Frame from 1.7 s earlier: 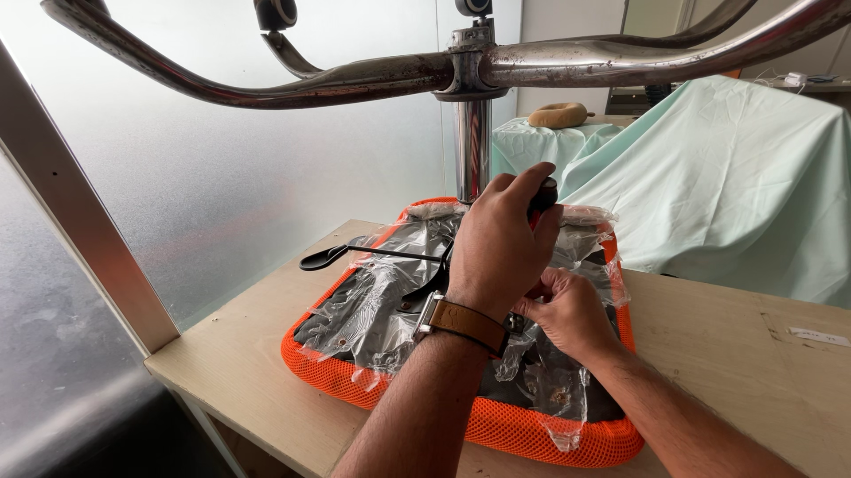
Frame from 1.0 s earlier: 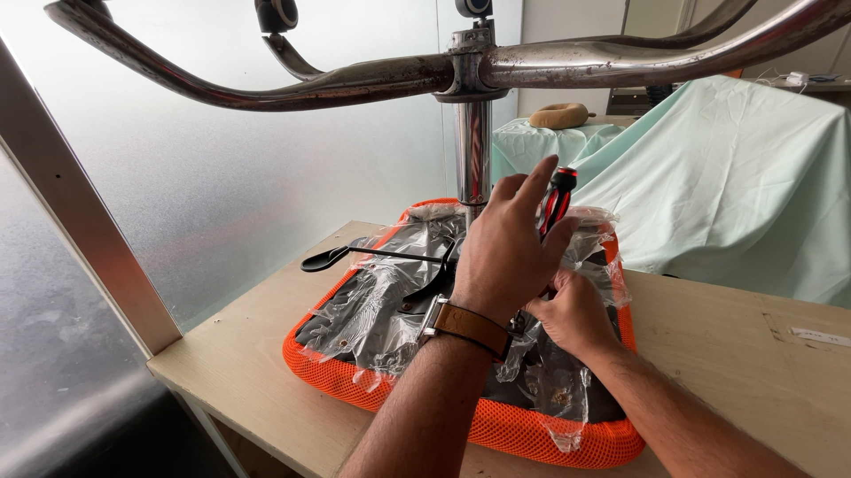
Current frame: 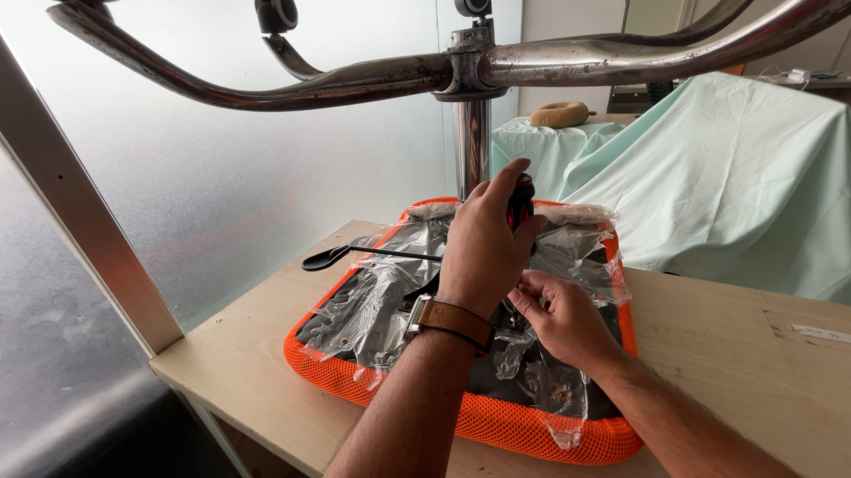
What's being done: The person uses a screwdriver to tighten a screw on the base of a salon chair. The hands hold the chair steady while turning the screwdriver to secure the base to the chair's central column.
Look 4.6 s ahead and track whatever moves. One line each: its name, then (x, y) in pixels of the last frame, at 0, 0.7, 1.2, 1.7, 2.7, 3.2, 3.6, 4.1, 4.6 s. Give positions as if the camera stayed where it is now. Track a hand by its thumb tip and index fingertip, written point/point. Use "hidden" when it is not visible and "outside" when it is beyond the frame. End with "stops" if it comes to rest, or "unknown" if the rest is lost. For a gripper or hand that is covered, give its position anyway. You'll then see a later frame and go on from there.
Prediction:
red and black screwdriver: (520, 223) (516, 228) (495, 241) (499, 247) (482, 249) (514, 245) (512, 244) (515, 244) (512, 225)
left hand: (544, 223)/(525, 159) (546, 224)/(519, 161) (495, 194)/(491, 166) (498, 200)/(484, 162) (468, 207)/(456, 172) (517, 203)/(507, 165) (518, 205)/(511, 156) (525, 206)/(518, 157) (535, 197)/(519, 156)
right hand: (511, 295)/(505, 290) (511, 292)/(501, 290) (502, 299)/(499, 291) (495, 304)/(512, 304) (503, 299)/(505, 289) (506, 292)/(494, 294) (512, 289)/(499, 285) (513, 289)/(500, 288) (503, 300)/(518, 304)

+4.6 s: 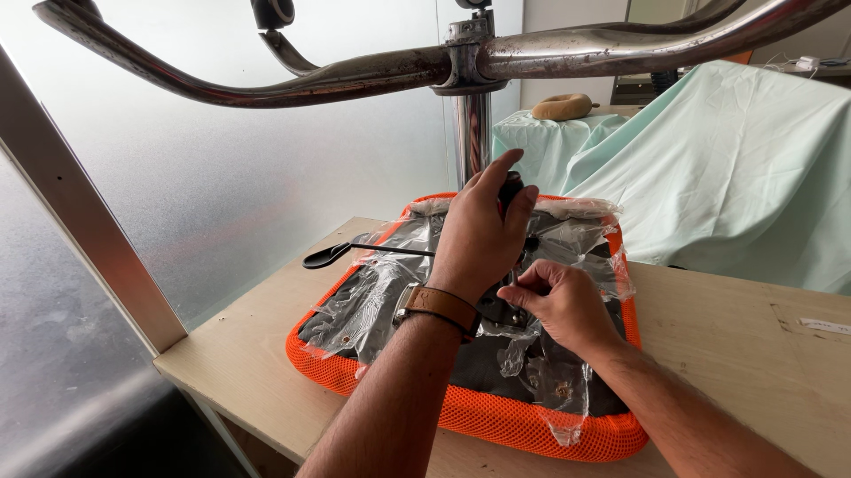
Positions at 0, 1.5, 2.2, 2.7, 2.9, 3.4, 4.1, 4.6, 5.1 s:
red and black screwdriver: (512, 219) (507, 241) (514, 234) (514, 214) (516, 220) (508, 220) (516, 235) (511, 249) (515, 249)
left hand: (533, 190)/(517, 149) (497, 182)/(498, 153) (520, 198)/(516, 165) (531, 197)/(522, 165) (514, 189)/(514, 148) (526, 197)/(507, 160) (534, 199)/(534, 166) (537, 202)/(519, 169) (536, 215)/(532, 184)
right hand: (504, 294)/(519, 298) (508, 291)/(501, 284) (503, 299)/(523, 296) (503, 299)/(520, 300) (506, 295)/(508, 286) (502, 302)/(512, 295) (501, 303)/(519, 293) (499, 302)/(497, 292) (509, 298)/(506, 291)

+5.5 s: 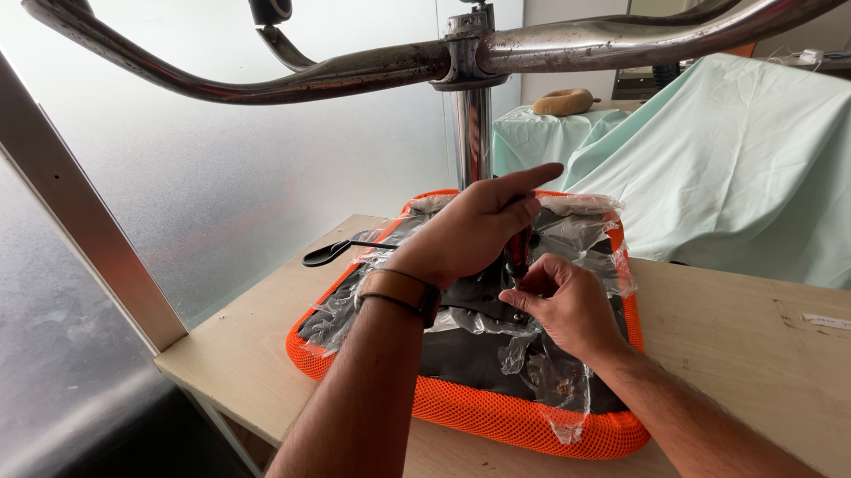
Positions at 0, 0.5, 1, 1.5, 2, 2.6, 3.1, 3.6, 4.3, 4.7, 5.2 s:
red and black screwdriver: (517, 248) (512, 251) (510, 251) (515, 248) (522, 259) (516, 254) (522, 255) (526, 257) (519, 222) (511, 218) (513, 214)
left hand: (546, 203)/(566, 171) (519, 220)/(524, 156) (516, 212)/(521, 156) (529, 204)/(531, 147) (541, 195)/(544, 166) (529, 211)/(532, 178) (543, 207)/(539, 188) (546, 222)/(547, 201) (547, 208)/(516, 171) (532, 205)/(513, 187) (534, 217)/(507, 187)
right hand: (506, 297)/(525, 294) (501, 302)/(517, 293) (498, 310)/(508, 280) (508, 302)/(509, 301) (501, 300)/(517, 293) (508, 292)/(520, 290) (505, 298)/(507, 297) (507, 296)/(521, 295) (512, 294)/(507, 291) (505, 296)/(519, 286) (508, 293)/(503, 294)

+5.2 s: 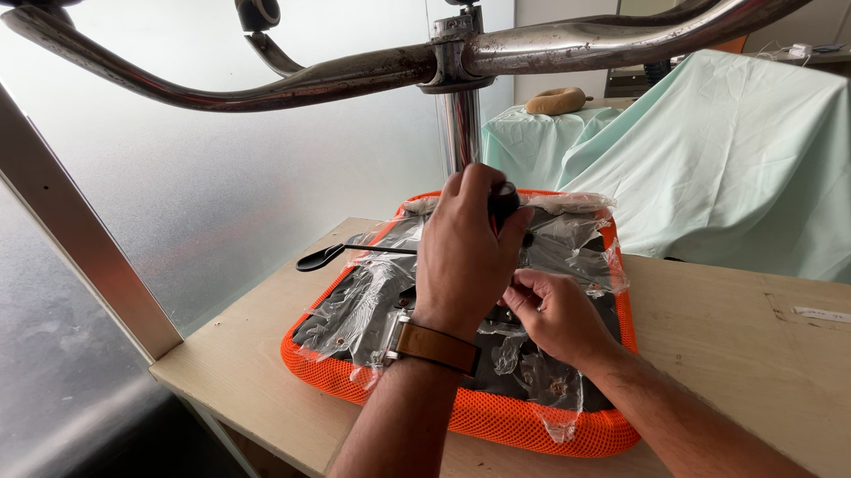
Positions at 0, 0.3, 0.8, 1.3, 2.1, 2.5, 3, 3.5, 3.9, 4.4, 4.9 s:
red and black screwdriver: (503, 212) (504, 224) (506, 223) (488, 220) (501, 230) (519, 243) (522, 240) (529, 235) (521, 219) (546, 208) (535, 215)
left hand: (522, 215)/(495, 186) (528, 223)/(519, 181) (530, 207)/(501, 198) (506, 211)/(473, 208) (533, 214)/(505, 192) (518, 215)/(527, 183) (528, 201)/(526, 143) (516, 212)/(531, 165) (526, 199)/(527, 144) (553, 211)/(548, 160) (549, 218)/(527, 148)
right hand: (500, 291)/(496, 292) (499, 294)/(509, 291) (500, 295)/(509, 292) (492, 306)/(509, 297) (498, 304)/(510, 301) (502, 298)/(499, 297) (509, 293)/(505, 290) (504, 293)/(501, 294) (500, 300)/(495, 290) (522, 302)/(547, 321) (516, 295)/(527, 301)

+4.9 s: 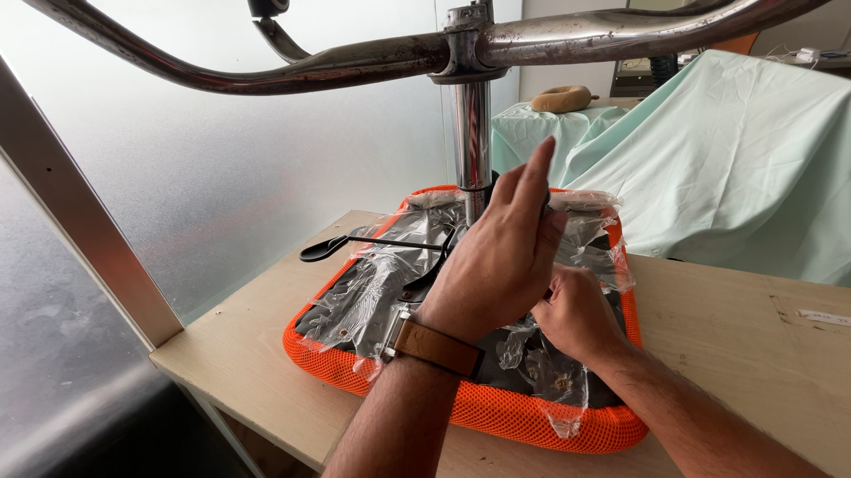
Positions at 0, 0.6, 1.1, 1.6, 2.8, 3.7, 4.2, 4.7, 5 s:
red and black screwdriver: (545, 210) (543, 222) (541, 233) (541, 233) (542, 227) (514, 215) (509, 209) (520, 209) (536, 195)
left hand: (562, 212)/(543, 140) (555, 191)/(553, 146) (563, 179)/(548, 130) (550, 191)/(555, 150) (546, 202)/(549, 143) (540, 205)/(525, 175) (539, 196)/(504, 203) (561, 196)/(517, 204) (557, 176)/(547, 142)
right hand: (520, 291)/(532, 297) (511, 289)/(515, 282) (511, 288)/(524, 280) (512, 287)/(508, 284) (511, 289)/(508, 289) (503, 295)/(510, 273) (507, 291)/(502, 280) (506, 291)/(505, 289) (509, 292)/(513, 290)

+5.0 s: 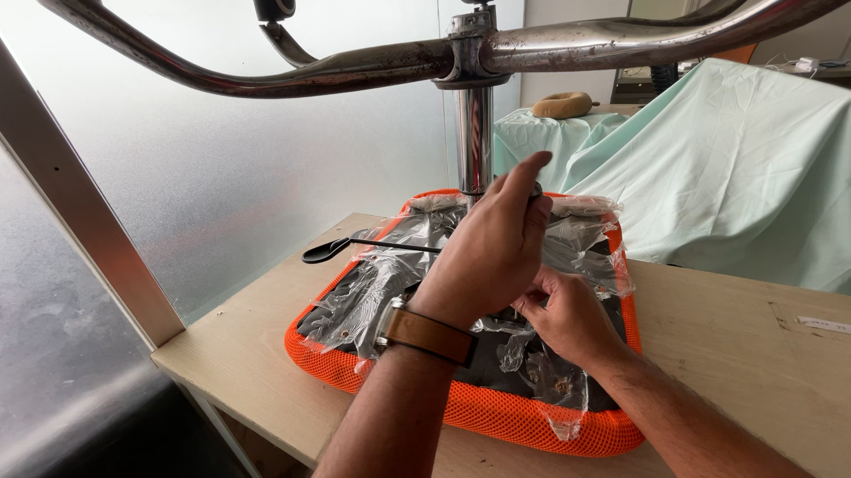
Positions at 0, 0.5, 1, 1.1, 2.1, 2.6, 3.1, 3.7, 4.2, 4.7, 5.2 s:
red and black screwdriver: (536, 199) (559, 211) (537, 215) (542, 211) (553, 206) (480, 220) (465, 226) (471, 219) (443, 248) (454, 233) (453, 232)
left hand: (557, 182)/(547, 148) (559, 215)/(569, 160) (549, 207)/(540, 133) (549, 212)/(544, 139) (575, 211)/(563, 159) (517, 177)/(478, 191) (498, 192)/(466, 201) (499, 186)/(484, 193) (453, 190)/(450, 206) (474, 193)/(469, 206) (474, 194)/(469, 207)
right hand: (509, 295)/(512, 294) (522, 286)/(523, 293) (518, 292)/(528, 304) (518, 292)/(526, 305) (519, 295)/(520, 302) (505, 315)/(523, 305) (505, 316)/(527, 307) (502, 319)/(522, 313) (502, 309)/(518, 311) (500, 314)/(518, 311) (500, 318)/(520, 312)

